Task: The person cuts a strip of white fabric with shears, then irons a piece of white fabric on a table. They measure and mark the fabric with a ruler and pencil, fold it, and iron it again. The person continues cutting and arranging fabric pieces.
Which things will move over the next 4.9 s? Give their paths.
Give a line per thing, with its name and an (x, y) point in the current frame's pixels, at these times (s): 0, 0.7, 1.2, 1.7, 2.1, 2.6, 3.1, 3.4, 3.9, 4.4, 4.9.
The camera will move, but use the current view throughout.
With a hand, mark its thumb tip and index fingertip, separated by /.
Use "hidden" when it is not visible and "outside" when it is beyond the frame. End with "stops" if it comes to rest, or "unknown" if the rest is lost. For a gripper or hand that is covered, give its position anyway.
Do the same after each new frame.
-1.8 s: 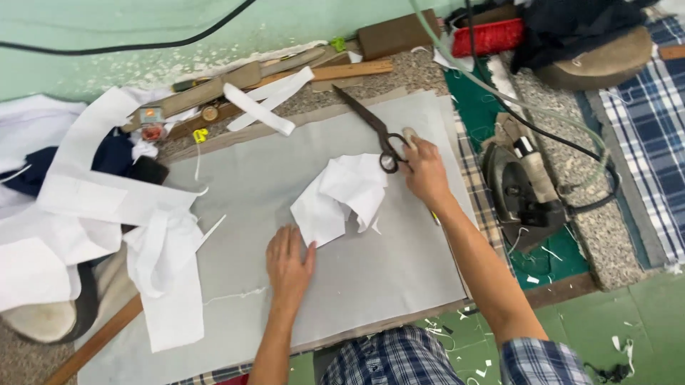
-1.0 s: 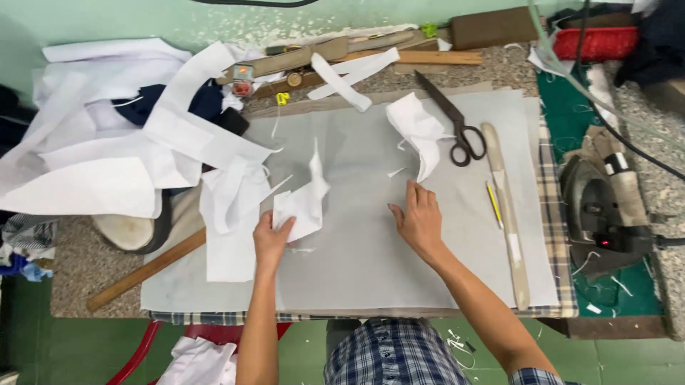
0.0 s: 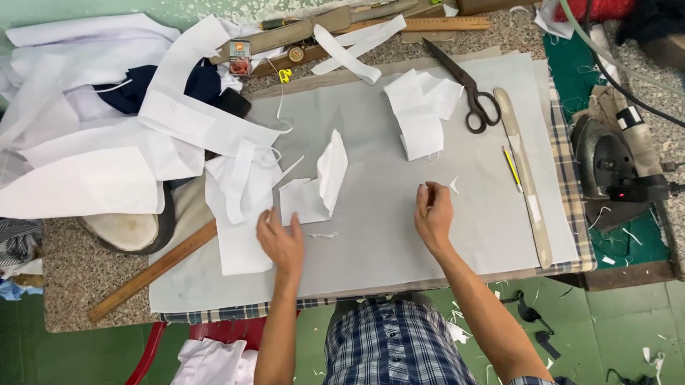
white fabric piece with one straight edge: (319, 187) (308, 183) (319, 176) (325, 179) (325, 179) (308, 203) (271, 207) (273, 205) (341, 218) (395, 255) (369, 244)
steam iron: (612, 163) (612, 163) (612, 163) (604, 153) (603, 158) (564, 221) (465, 223) (470, 215) (469, 217) (428, 213) (429, 252)
left hand: (296, 217)/(275, 207) (262, 272)/(229, 265) (326, 222)/(305, 197) (400, 230)/(383, 204) (399, 227)/(390, 221) (321, 222)/(320, 233) (328, 223)/(303, 212) (464, 324)/(459, 307) (366, 240)/(369, 223) (404, 275)/(397, 243) (355, 252)/(352, 231)
right hand: (423, 188)/(428, 186) (325, 213)/(336, 195) (346, 290)/(343, 270) (623, 172)/(644, 158) (623, 142)/(635, 142) (585, 210)/(595, 191) (452, 214)/(469, 198) (456, 202)/(478, 190) (459, 205)/(479, 193) (430, 196)/(447, 193) (407, 254)/(427, 243)

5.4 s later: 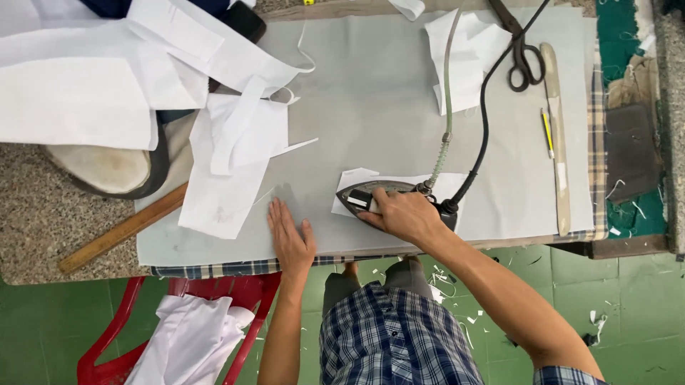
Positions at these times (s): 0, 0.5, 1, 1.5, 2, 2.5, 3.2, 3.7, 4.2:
white fabric piece with one straight edge: (398, 190) (398, 190) (418, 191) (410, 199) (389, 184) (389, 184) (394, 181) (396, 186) (390, 181)
steam iron: (391, 203) (382, 205) (451, 209) (461, 208) (470, 190) (373, 199) (415, 204) (642, 189) (664, 139)
left hand: (305, 220)/(281, 201) (361, 226)/(342, 190) (405, 211)/(394, 179) (404, 210)/(393, 179) (428, 223)/(410, 192) (333, 233)/(304, 215) (384, 221)/(364, 191) (415, 216)/(396, 186) (522, 205)/(510, 173)
right hand: (363, 216)/(381, 201) (362, 197)/(377, 182) (440, 202)/(458, 201) (448, 201)/(463, 194) (457, 188)/(476, 174) (347, 210)/(365, 196) (380, 191)/(400, 188) (645, 153)/(650, 169) (644, 152)/outside

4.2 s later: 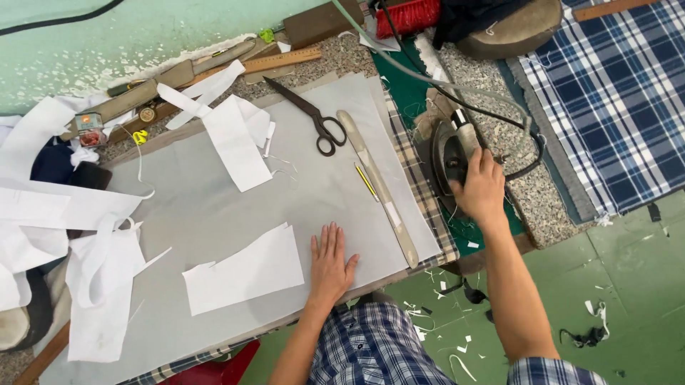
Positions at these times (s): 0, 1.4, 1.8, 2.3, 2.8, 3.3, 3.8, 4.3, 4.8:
steam iron: (458, 160) hidden hidden (440, 165) stops
red and white rounded template: hidden hidden (144, 94) (218, 252) (244, 298) (243, 300) (246, 303) (218, 294) (235, 291)
yellow pencil: (366, 182) hidden hidden (236, 241) (229, 283) (322, 184) (299, 272) (313, 253) (311, 241)
left hand: (358, 255)/(341, 229) (182, 261)/(158, 249) (178, 261)/(162, 247) (151, 283)/(151, 270) (239, 317)/(214, 299) (242, 315)/(217, 297) (251, 313)/(240, 292) (220, 305)/(205, 289) (240, 301)/(227, 283)
right hand: (453, 174)/(480, 147) (159, 108)/(147, 101) (156, 97)/(155, 96) (247, 245)/(239, 233) (230, 276)/(233, 274) (330, 179)/(331, 178) (301, 261)/(296, 249) (319, 259)/(310, 246) (317, 246)/(311, 228)

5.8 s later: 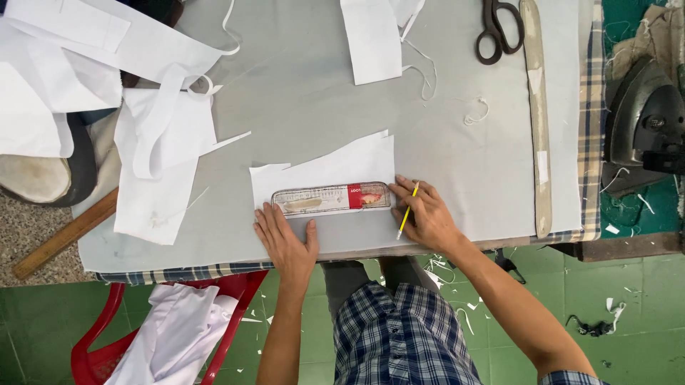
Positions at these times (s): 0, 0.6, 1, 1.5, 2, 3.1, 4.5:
yellow pencil: (408, 210) (407, 207) (427, 201) (355, 156) (326, 167) (410, 201) (423, 173)
left hand: (311, 220)/(274, 203) (313, 219)/(275, 203) (325, 226)/(290, 209) (381, 232)/(360, 198) (382, 230)/(367, 197) (366, 219)/(372, 200) (342, 204)/(374, 195)
right hand: (393, 207)/(399, 203) (391, 208)/(397, 200) (410, 199)/(412, 186) (351, 150)/(349, 158) (321, 173)/(320, 170) (401, 197)/(405, 199) (414, 183)/(405, 175)

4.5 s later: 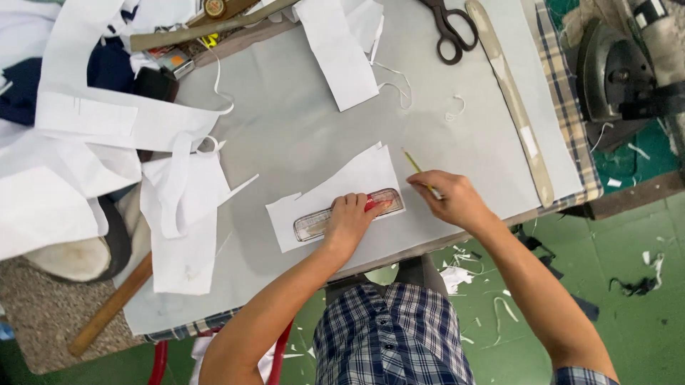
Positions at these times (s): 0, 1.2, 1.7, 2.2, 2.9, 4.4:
yellow pencil: (422, 174) (391, 167) (393, 167) (393, 166) (394, 166) (388, 179)
left hand: (355, 220)/(383, 204) (390, 231)/(374, 210) (392, 232)/(373, 210) (385, 236)/(355, 216) (379, 237)/(351, 218) (361, 239)/(349, 216)
right hand: (416, 185)/(406, 180) (386, 196)/(386, 177) (387, 196)/(387, 177) (387, 194)/(386, 176) (386, 194)/(387, 176) (380, 192)/(378, 187)

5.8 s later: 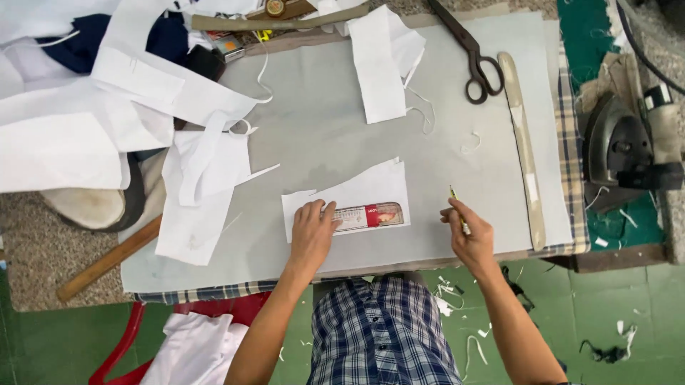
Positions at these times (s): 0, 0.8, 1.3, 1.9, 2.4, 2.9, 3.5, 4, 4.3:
red and white rounded template: (355, 217) (327, 167) stops
yellow pencil: (459, 210) (410, 199) (405, 204) (436, 225) (432, 236) (437, 232) (437, 232) (436, 233) (432, 219)
wooden ruler: (109, 258) (110, 264) (100, 311) (309, 240) (328, 230) stops
left hand: (338, 224)/(336, 204) (159, 234)/(147, 223) (104, 307)/(94, 310) (295, 236)/(299, 237) (320, 233)/(278, 219) (327, 228)/(281, 217) (326, 229)/(280, 219) (331, 230)/(281, 218) (333, 231)/(280, 218)
right hand: (451, 213)/(443, 203) (395, 210)/(398, 197) (392, 215)/(396, 202) (421, 230)/(424, 219) (418, 248)/(420, 237) (423, 237)/(423, 232) (423, 238)/(424, 234) (422, 238)/(423, 233) (425, 224)/(418, 217)

